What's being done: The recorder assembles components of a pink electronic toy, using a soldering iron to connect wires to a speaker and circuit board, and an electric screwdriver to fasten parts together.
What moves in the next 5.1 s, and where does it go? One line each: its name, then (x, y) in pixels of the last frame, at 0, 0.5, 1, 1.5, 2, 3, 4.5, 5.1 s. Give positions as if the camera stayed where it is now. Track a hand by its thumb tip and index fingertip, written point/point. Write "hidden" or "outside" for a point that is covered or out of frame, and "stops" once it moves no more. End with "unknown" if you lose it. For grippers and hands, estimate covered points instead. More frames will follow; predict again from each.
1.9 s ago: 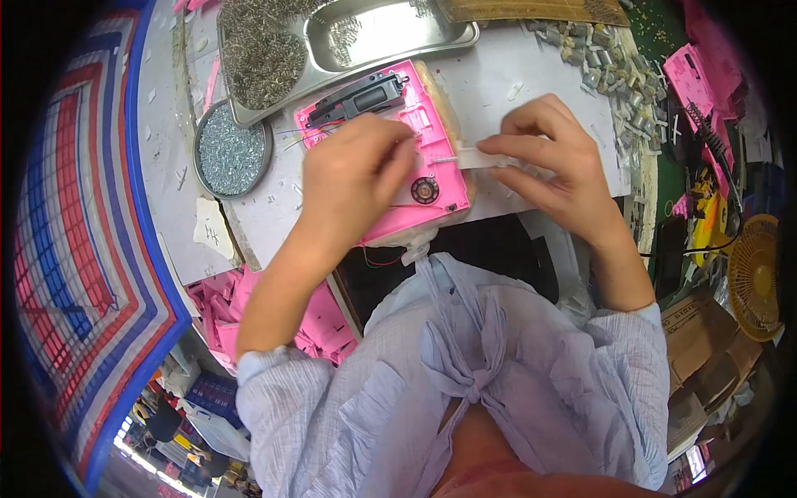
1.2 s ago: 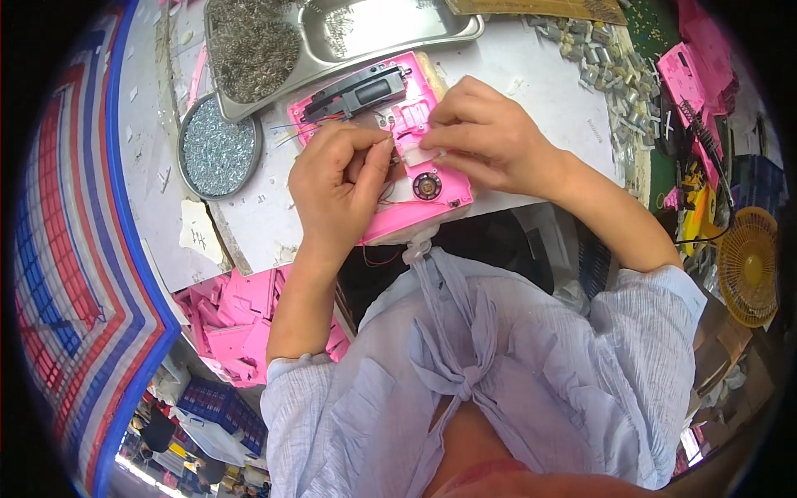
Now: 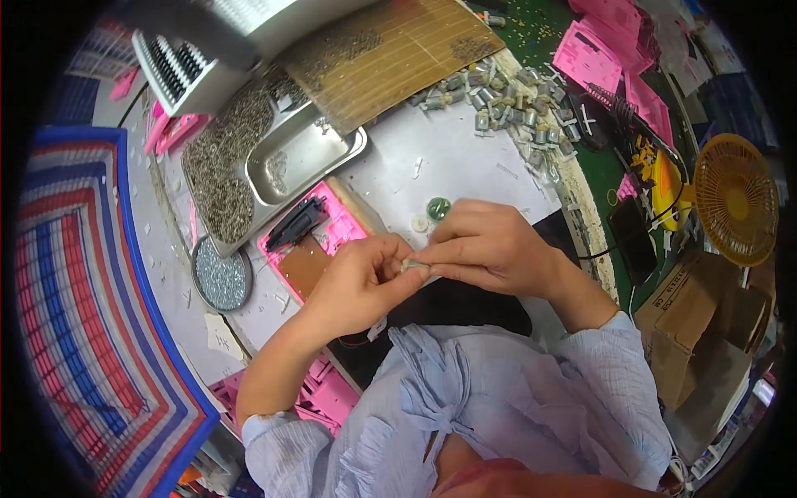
small silver motor: (415, 265) (489, 190) (475, 186) (476, 184) (447, 201) (395, 282) (395, 218) (353, 218)
thin colored wires: (266, 256) (266, 256) (266, 256) (266, 256) (266, 256) (266, 256) (266, 256) (305, 254)
left hand: (423, 275)/(407, 280) (443, 58)/(429, 52) (445, 54)/(436, 53) (447, 48)/(439, 45) (333, 265)/(326, 253) (387, 312)/(365, 295) (357, 257)/(353, 250) (311, 270)/(305, 266)
right hand: (435, 270)/(421, 254) (501, 202)/(478, 157) (484, 204)/(488, 150) (483, 205)/(477, 158) (458, 209)/(441, 190) (397, 304)/(372, 272) (393, 235)/(382, 215) (354, 227)/(349, 210)

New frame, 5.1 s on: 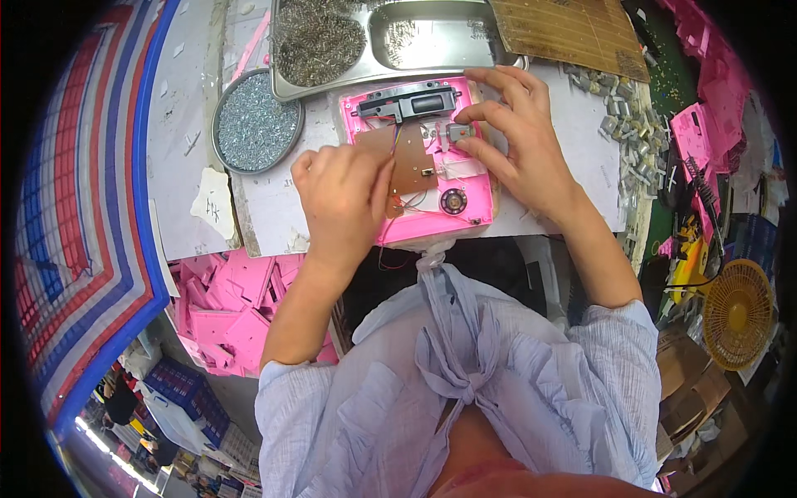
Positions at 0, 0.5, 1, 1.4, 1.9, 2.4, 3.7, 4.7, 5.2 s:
black soldering iron: (707, 203) (707, 203) (707, 203) (707, 203) (707, 203) (713, 249) (552, 196) (580, 199) (576, 193)
thin colored wires: (394, 141) (384, 149) (394, 172) (455, 131) (445, 131) (440, 132) (455, 134) hidden hidden
left hand: (383, 163)/(382, 154) (368, 158)/(363, 154) (329, 132)/(324, 117) (446, 139)/(452, 122) (431, 139)/(434, 131) (423, 140)/(425, 130) (444, 147)/(442, 137) stops
right hand: (464, 141)/(469, 122) (471, 131)/(467, 110) (423, 153)/(413, 142) (463, 138)/(462, 125) (692, 237)/(696, 224) (719, 275)/(717, 258) (526, 211)/(544, 191) (552, 230)/(574, 207) (549, 222)/(568, 201)

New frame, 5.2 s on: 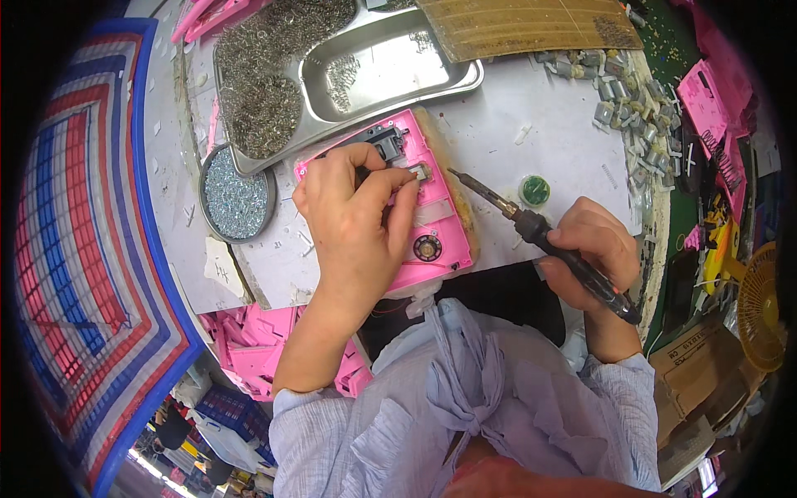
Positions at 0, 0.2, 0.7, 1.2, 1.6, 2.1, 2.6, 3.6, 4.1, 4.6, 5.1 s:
black soldering iron: (544, 238) (531, 231) (511, 223) (502, 240) (515, 242) (530, 249) (530, 249) (426, 155) (384, 139) (393, 131) (377, 183)
thin colored wires: hidden hidden hidden hidden hidden hidden hidden (386, 186) (360, 178) (365, 177) (367, 175)
left hand: (410, 188)/(403, 181) (410, 181)/(403, 177) (410, 180)/(404, 173) (412, 178)/(402, 173) (411, 179)/(403, 175) (411, 179)/(404, 174) (413, 177)/(407, 169) (364, 185)/(362, 177) (366, 188)/(368, 177) (367, 188)/(368, 179) (359, 186)/(353, 186)
right hand: (534, 257)/(551, 233) (524, 246)/(540, 224) (504, 238)/(518, 213) (491, 245)/(500, 237) (507, 250)/(520, 238) (519, 255)/(537, 240) (521, 253)/(538, 238) (415, 195)/(406, 120) (367, 175)/(343, 104) (375, 175)/(363, 100) (389, 201)/(359, 167)

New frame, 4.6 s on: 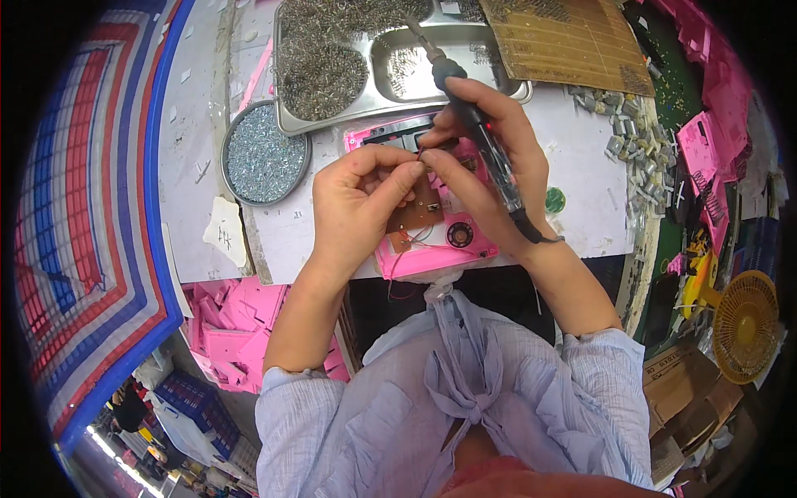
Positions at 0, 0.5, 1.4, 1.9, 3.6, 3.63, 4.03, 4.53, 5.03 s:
black soldering iron: (471, 118) (448, 159) (511, 215) (513, 215) (524, 212) (524, 212) (527, 212) (564, 215) (499, 158)
left hand: (416, 168)/(416, 162) (410, 165)/(403, 164) (410, 167)/(399, 165) (408, 164)/(399, 164) (411, 162)/(399, 162) (411, 162)/(399, 162) (410, 162)/(400, 161) (431, 195)/(428, 173) (451, 193)/(446, 184)
right hand: (432, 156)/(446, 86) (435, 184)/(432, 142) (494, 222)/(501, 202) (504, 219)/(501, 207) (512, 216)/(512, 196) (513, 216)/(512, 197) (516, 215)/(518, 196) (552, 221)/(563, 200) (478, 185)/(481, 134)

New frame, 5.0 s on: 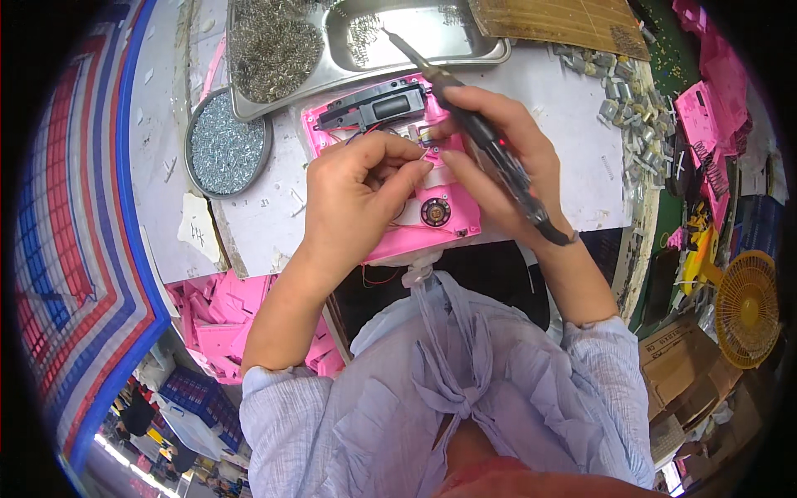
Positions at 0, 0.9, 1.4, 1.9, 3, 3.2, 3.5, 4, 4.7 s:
black soldering iron: (473, 124) (549, 245) (535, 242) (538, 238) (556, 234) (550, 234) (550, 232) (543, 233) (526, 230)
left hand: (423, 166)/(416, 157) (423, 203)/(429, 189) (422, 205)/(429, 189) (425, 206)/(432, 192) (407, 210)/(419, 193) (411, 209)/(424, 191) (413, 200)/(421, 188) (413, 206)/(418, 194) (413, 208)/(416, 197)
right hand: (451, 156)/(449, 98) (545, 256)/(544, 234) (528, 251)/(526, 232) (530, 248)/(528, 225) (556, 249)/(557, 221) (549, 249)/(548, 223) (548, 247)/(549, 222) (544, 247)/(543, 221) (521, 242)/(514, 223)

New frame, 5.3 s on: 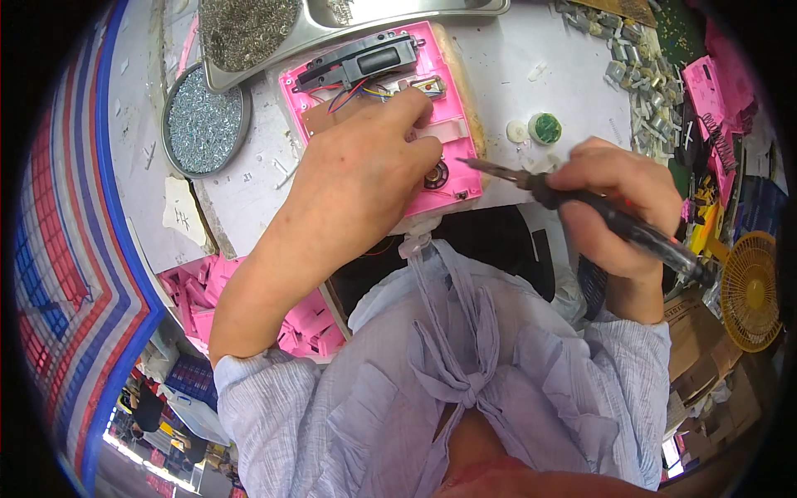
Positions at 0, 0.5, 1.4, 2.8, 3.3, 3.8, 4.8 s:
black soldering iron: (579, 203) (753, 256) (738, 179) stops
left hand: (415, 169)/(415, 159) (398, 163)/(401, 154) (385, 165)/(395, 144) (397, 111)/(401, 88) (387, 87)/(389, 65) (398, 58)/(400, 12) (350, 168)/(306, 106)
right hand: (564, 204)/(562, 176) (746, 257)/(746, 250) (737, 171)/(731, 167) (442, 131)/(448, 117) (671, 55)/(677, 59) unknown

